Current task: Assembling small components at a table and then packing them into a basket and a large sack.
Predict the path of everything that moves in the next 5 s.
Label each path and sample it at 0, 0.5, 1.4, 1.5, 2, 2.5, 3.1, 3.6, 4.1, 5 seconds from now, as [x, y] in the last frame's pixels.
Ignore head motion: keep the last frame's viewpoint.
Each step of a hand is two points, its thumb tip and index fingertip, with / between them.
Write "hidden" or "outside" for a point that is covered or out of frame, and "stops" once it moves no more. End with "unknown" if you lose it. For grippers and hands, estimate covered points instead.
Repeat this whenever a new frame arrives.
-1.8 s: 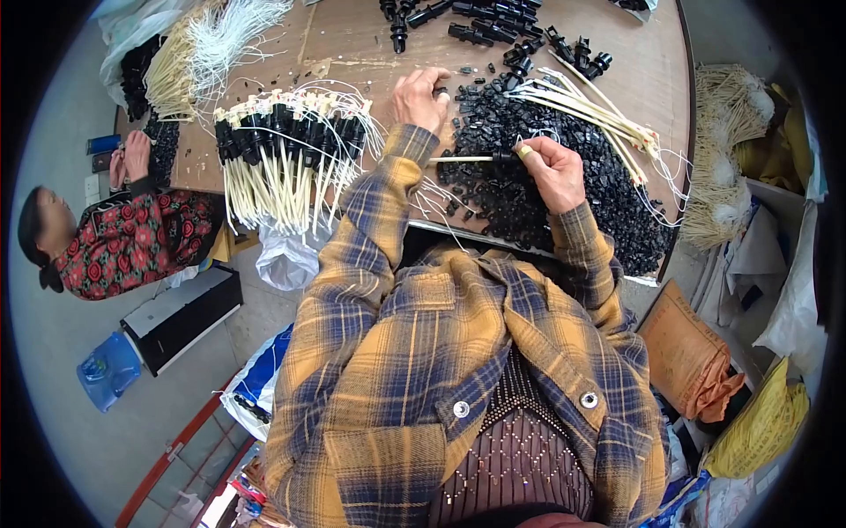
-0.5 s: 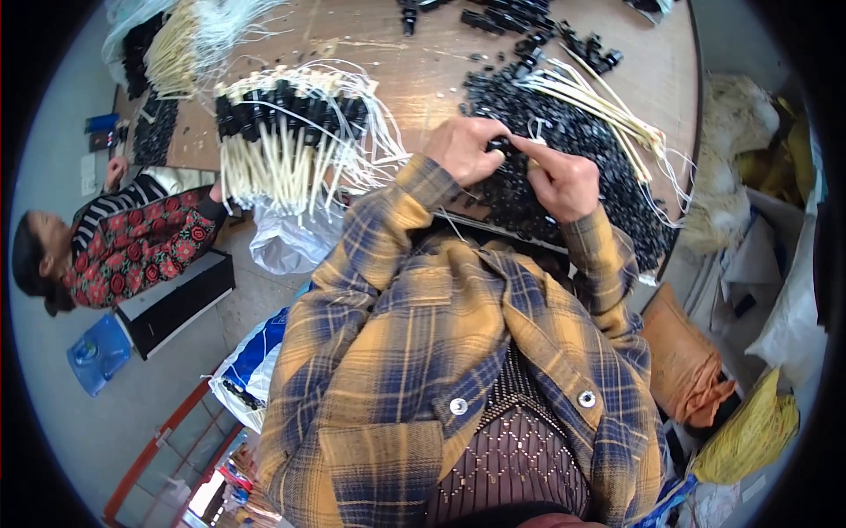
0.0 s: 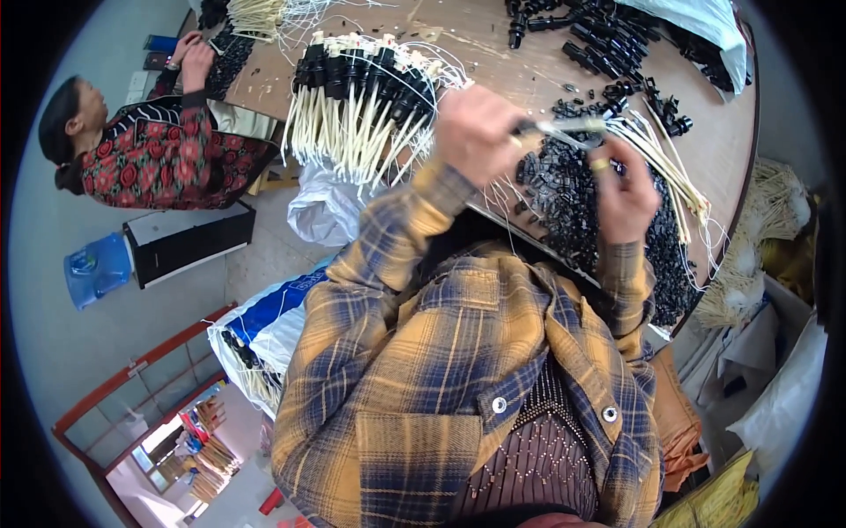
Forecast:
black plastic valve housing: hidden hidden [540, 80] [539, 83] [524, 106] [554, 148] [568, 145] [547, 135] [554, 153] [555, 174]
cream tube with white string: hidden hidden hidden hidden [642, 142] [591, 174] [577, 141] [558, 129] [568, 152] [557, 177]
left hand: [519, 120]/[519, 119] [556, 97]/[571, 72] [533, 89]/[544, 80] [522, 86]/[533, 76] [516, 119]/[528, 103] [561, 123]/[567, 128] [563, 155]/[566, 145] [554, 158]/[563, 147] [546, 164]/[560, 154] [540, 181]/[563, 175]
right hand: [597, 150]/[608, 139] [564, 195]/[566, 172] [673, 175]/[674, 171] [673, 180]/[673, 177] [659, 162]/[658, 155] [617, 193]/[621, 175] [570, 188]/[580, 185] [575, 183]/[585, 177] [581, 187]/[581, 176] [572, 190]/[566, 174]

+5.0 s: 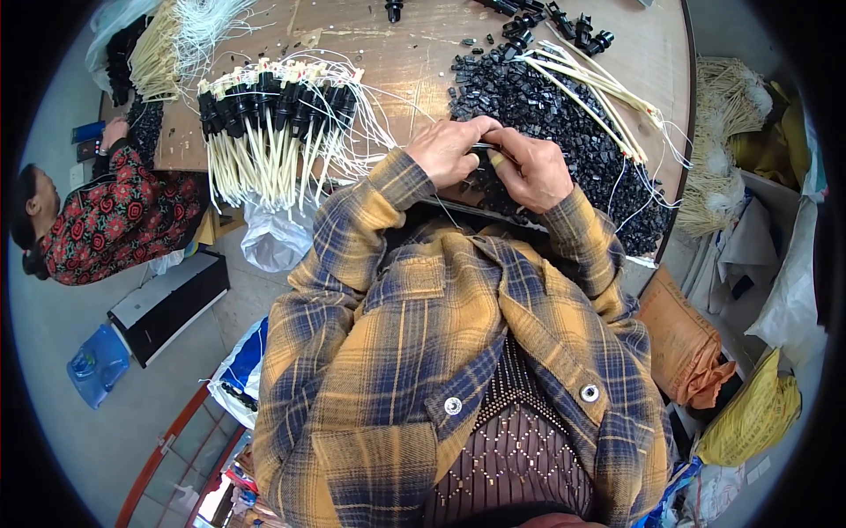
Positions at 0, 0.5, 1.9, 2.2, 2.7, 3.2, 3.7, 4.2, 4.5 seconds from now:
black plastic valve housing: [478, 143] [475, 140] [507, 128] [525, 132] [499, 145] hidden hidden hidden hidden
cream tube with white string: [481, 145] hidden hidden [425, 137] [397, 156] hidden hidden hidden hidden
black plastic valve housing: hidden hidden hidden hidden hidden hidden [509, 8] [466, 42] [487, 87]
cream tube with white string: hidden hidden hidden hidden hidden hidden [577, 94] [551, 76] [537, 119]
left hand: [466, 155]/[489, 140] [480, 141]/[485, 138] [495, 128]/[508, 105] [518, 131]/[534, 114] [483, 144]/[496, 132] [270, 100]/[254, 79] [494, 3]/outside [458, 48]/[472, 35] [480, 72]/[495, 71]
right hand: [501, 155]/[488, 140] [502, 152]/[497, 142] [521, 131]/[516, 128] [558, 131]/[550, 124] [507, 147]/[507, 129] [491, 141]/[488, 118] [618, 120]/[618, 107] [586, 127]/[585, 108] [559, 139]/[556, 122]

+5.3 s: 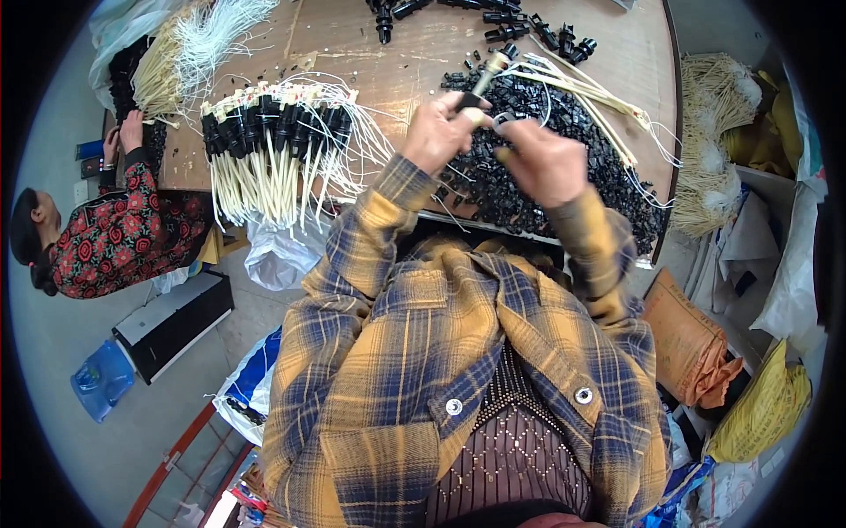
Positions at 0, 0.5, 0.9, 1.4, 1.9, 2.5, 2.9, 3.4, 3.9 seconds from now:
black plastic valve housing: [468, 103] [466, 129] [482, 148] [477, 147] [480, 158] [483, 150] [485, 146] [487, 140] [480, 150]
cream tube with white string: [478, 88] [482, 125] [485, 147] hidden hidden [411, 151] [413, 153] [399, 148] [390, 143]
left hand: [475, 122]/[484, 109] [448, 142]/[467, 124] [462, 153]/[484, 139] [473, 153]/[482, 134] [472, 142]/[481, 145] [500, 143]/[513, 134] [501, 153]/[513, 147] [474, 153]/[487, 135] [467, 152]/[476, 143]
right hand: [502, 143]/[498, 120] [514, 146]/[510, 136] [508, 153]/[504, 141] [497, 155]/[495, 145] [496, 164]/[492, 159] [512, 145]/[505, 137] [508, 156]/[496, 148] [507, 152]/[504, 144] [496, 156]/[493, 142]

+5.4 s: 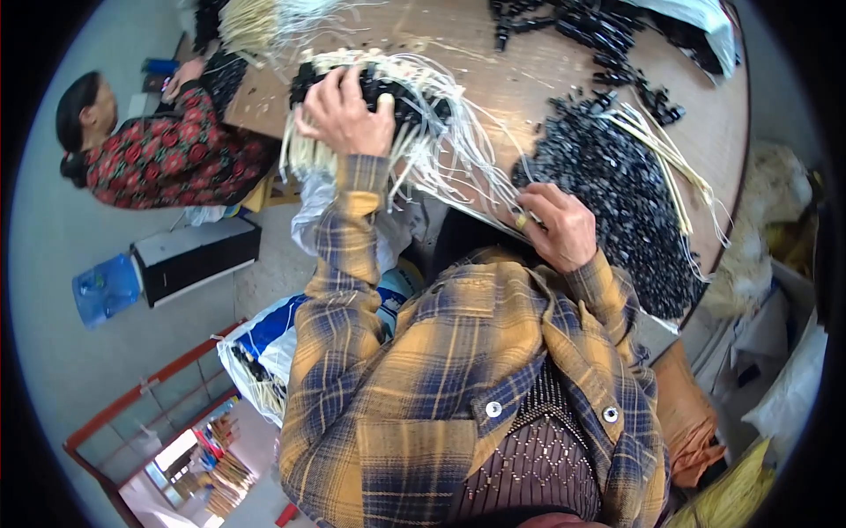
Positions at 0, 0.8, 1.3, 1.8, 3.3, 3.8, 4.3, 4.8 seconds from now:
black plastic valve housing: hidden [582, 90] [562, 86] [575, 154] [546, 172] [548, 181] [563, 177] [561, 167]
cream tube with white string: hidden [653, 148] [647, 142] [605, 175] [548, 170] [545, 171] [542, 172] hidden
left hand: [375, 94]/[364, 71] [581, 90]/[589, 82] [555, 94]/[578, 78] [569, 150]/[594, 160] [533, 178]/[552, 172] [548, 182]/[553, 175] [522, 127]/[529, 118] [549, 169]/[562, 161]
right hand: [524, 212]/[521, 201] [678, 149]/[683, 147] [652, 173]/[653, 162] [609, 187]/[610, 179] [562, 184]/[559, 171] [558, 186]/[554, 177] [581, 181]/[578, 176] [574, 170]/[574, 162]

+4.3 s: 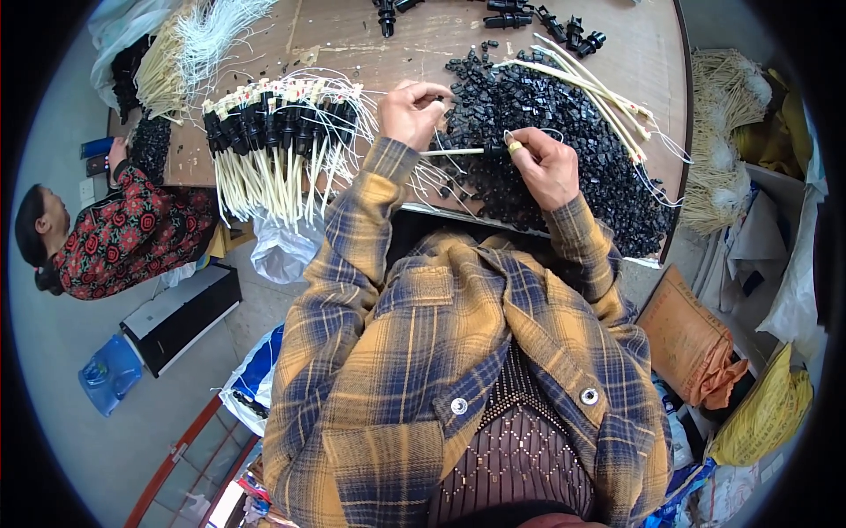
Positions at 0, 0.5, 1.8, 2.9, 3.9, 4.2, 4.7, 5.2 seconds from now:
black plastic valve housing: [496, 149] [489, 140] [485, 154] hidden [360, 129] stops
cream tube with white string: [471, 150] hidden [390, 173] hidden [347, 157] stops
black plastic valve housing: hidden hidden hidden [473, 34] [483, 139] [506, 145] [459, 124] [479, 141]
cream tube with white string: hidden hidden hidden [576, 84] [501, 149] [518, 148] [475, 111] [489, 137]
left hand: [441, 108]/[445, 96] [478, 144]/[489, 133] [474, 151]/[474, 154] [467, 51]/[473, 33] [463, 112]/[475, 110] [501, 140]/[498, 138] [462, 141]/[473, 119] [456, 147]/[484, 130]
right hand: [517, 148]/[513, 143] [504, 139]/[503, 130] [495, 161]/[493, 139] [600, 103]/[597, 89] [532, 156]/[527, 141] [527, 136]/[529, 133] [499, 158]/[497, 142] [506, 150]/[501, 144]

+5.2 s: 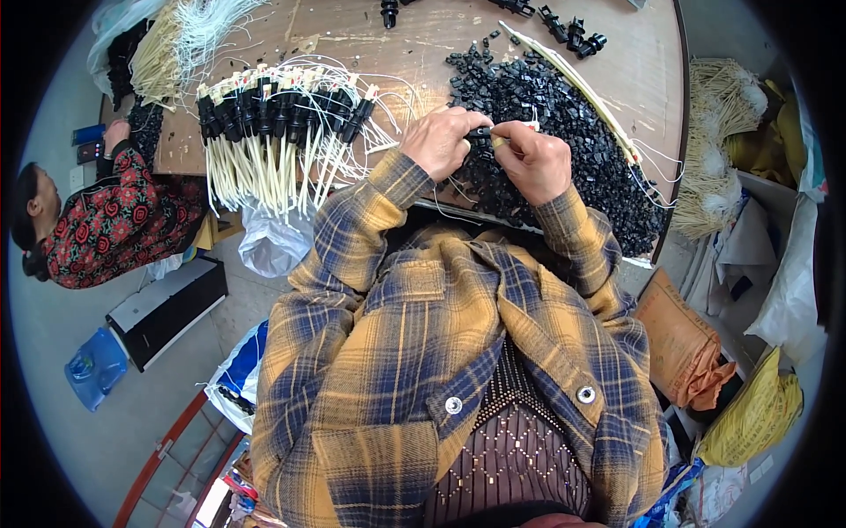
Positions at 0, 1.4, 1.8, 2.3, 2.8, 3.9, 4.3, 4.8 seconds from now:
black plastic valve housing: [478, 132] [506, 123] [505, 117] [507, 131] [501, 140] hidden hidden hidden
cream tube with white string: [489, 128] hidden hidden hidden [391, 141] hidden hidden hidden
black plastic valve housing: hidden hidden hidden hidden hidden [484, 3] [437, 25] [470, 61]
black plastic valve housing: hidden hidden hidden hidden hidden outside [458, 28] [458, 28]
bunch of black valve housings: [572, 34] [572, 34] [572, 34] [572, 34] [572, 34] [548, 26] [528, 10] [528, 10]
left hand: [455, 137]/[485, 122] [499, 117]/[508, 109] [495, 124]/[500, 104] [499, 134]/[515, 117] [482, 136]/[486, 135] [464, 12]/outside [427, 37]/[443, 24] [458, 65]/[480, 55]
right hand: [506, 141]/[501, 135] [514, 122]/[511, 124] [510, 122]/[506, 121] [538, 123]/[529, 117] [509, 145]/[505, 132] [565, 47]/[559, 13] [522, 40]/[522, 15] [606, 111]/[605, 103]

